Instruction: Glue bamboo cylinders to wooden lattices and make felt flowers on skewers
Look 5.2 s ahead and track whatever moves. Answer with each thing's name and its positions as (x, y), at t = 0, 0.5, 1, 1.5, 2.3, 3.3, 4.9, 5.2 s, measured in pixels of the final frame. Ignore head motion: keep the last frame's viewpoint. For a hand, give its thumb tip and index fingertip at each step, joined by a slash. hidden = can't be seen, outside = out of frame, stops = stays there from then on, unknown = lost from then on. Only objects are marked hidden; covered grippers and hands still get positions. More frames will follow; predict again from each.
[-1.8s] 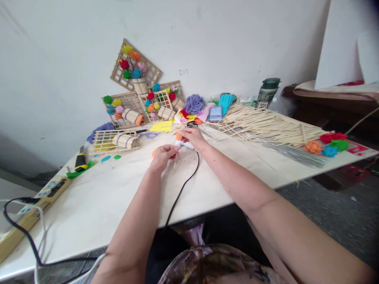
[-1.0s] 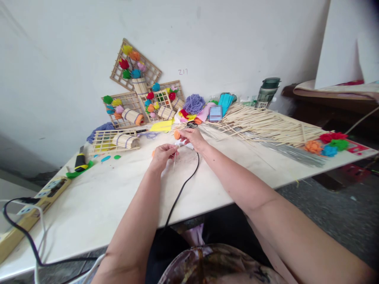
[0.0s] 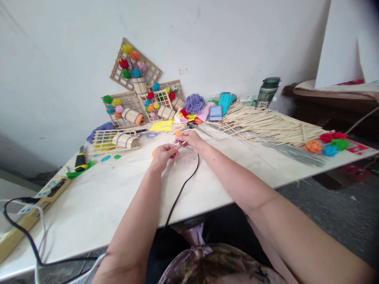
orange felt bud on a skewer: (178, 135) (178, 137) (180, 137) (179, 137) (180, 134) (181, 133) (158, 132) (145, 140)
left hand: (180, 147)/(178, 151) (181, 147)/(178, 151) (182, 149)/(179, 152) (181, 149)/(178, 152) (182, 149)/(179, 152) (181, 149)/(178, 151) (156, 149)/(155, 149) (143, 155)/(143, 154)
right hand: (176, 138)/(177, 140) (177, 134)/(177, 136) (180, 132)/(179, 134) (180, 132)/(178, 134) (177, 134)/(179, 137) (178, 134)/(178, 138) (186, 127)/(183, 128) (184, 131)/(182, 132)

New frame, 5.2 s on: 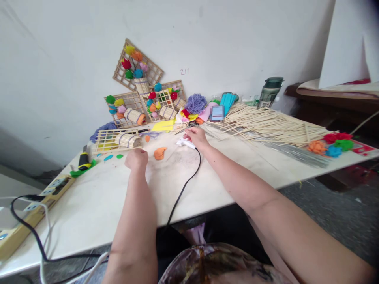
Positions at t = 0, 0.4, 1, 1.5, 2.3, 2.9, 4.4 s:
orange felt bud on a skewer: (147, 140) (145, 147) stops
orange felt petal: (160, 153) (160, 153) (161, 152) (161, 151) (170, 140) stops
left hand: (145, 154)/(145, 153) (142, 156)/(141, 155) (162, 151)/(157, 151) (161, 150)/(158, 152) (168, 143)/(169, 144) (171, 144)/(170, 140) (174, 145)/(172, 147)
right hand: (185, 131)/(183, 132) (185, 131)/(183, 134) (184, 133)/(182, 136) (184, 133)/(182, 136) (174, 143)/(170, 141) stops

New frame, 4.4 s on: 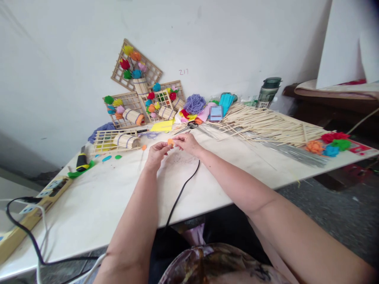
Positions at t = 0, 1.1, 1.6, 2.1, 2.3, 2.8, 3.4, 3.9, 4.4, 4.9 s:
thin bamboo skewer: hidden hidden hidden hidden hidden (205, 128) (190, 135) (188, 136) (185, 135) (181, 135)
right hand: (175, 141)/(171, 142) (212, 131)/(209, 132) (211, 132)/(208, 133) (209, 131)/(207, 132) (207, 132)/(207, 133) (205, 126)/(205, 129) (184, 138)/(188, 140) (183, 133)/(185, 136) (180, 137)/(178, 130) (176, 134)/(176, 135)

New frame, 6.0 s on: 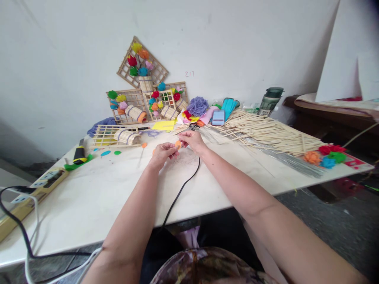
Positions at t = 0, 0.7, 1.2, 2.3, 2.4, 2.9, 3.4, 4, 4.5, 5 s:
orange felt petal: (179, 144) (180, 145) (180, 145) (165, 137) (164, 137) (163, 136) (158, 135) stops
thin bamboo skewer: (182, 136) (183, 137) (183, 137) (170, 152) (169, 153) (168, 155) (168, 158) stops
left hand: (180, 147)/(177, 150) (181, 148)/(179, 151) (182, 148)/(179, 151) (169, 140)/(167, 143) (168, 140)/(166, 143) (166, 138)/(165, 141) (161, 139)/(160, 140) stops
right hand: (178, 136)/(178, 137) (177, 137)/(180, 139) (179, 138)/(179, 138) (171, 152)/(170, 153) (170, 152)/(170, 153) (169, 151)/(171, 152) (173, 154)/(173, 155) stops

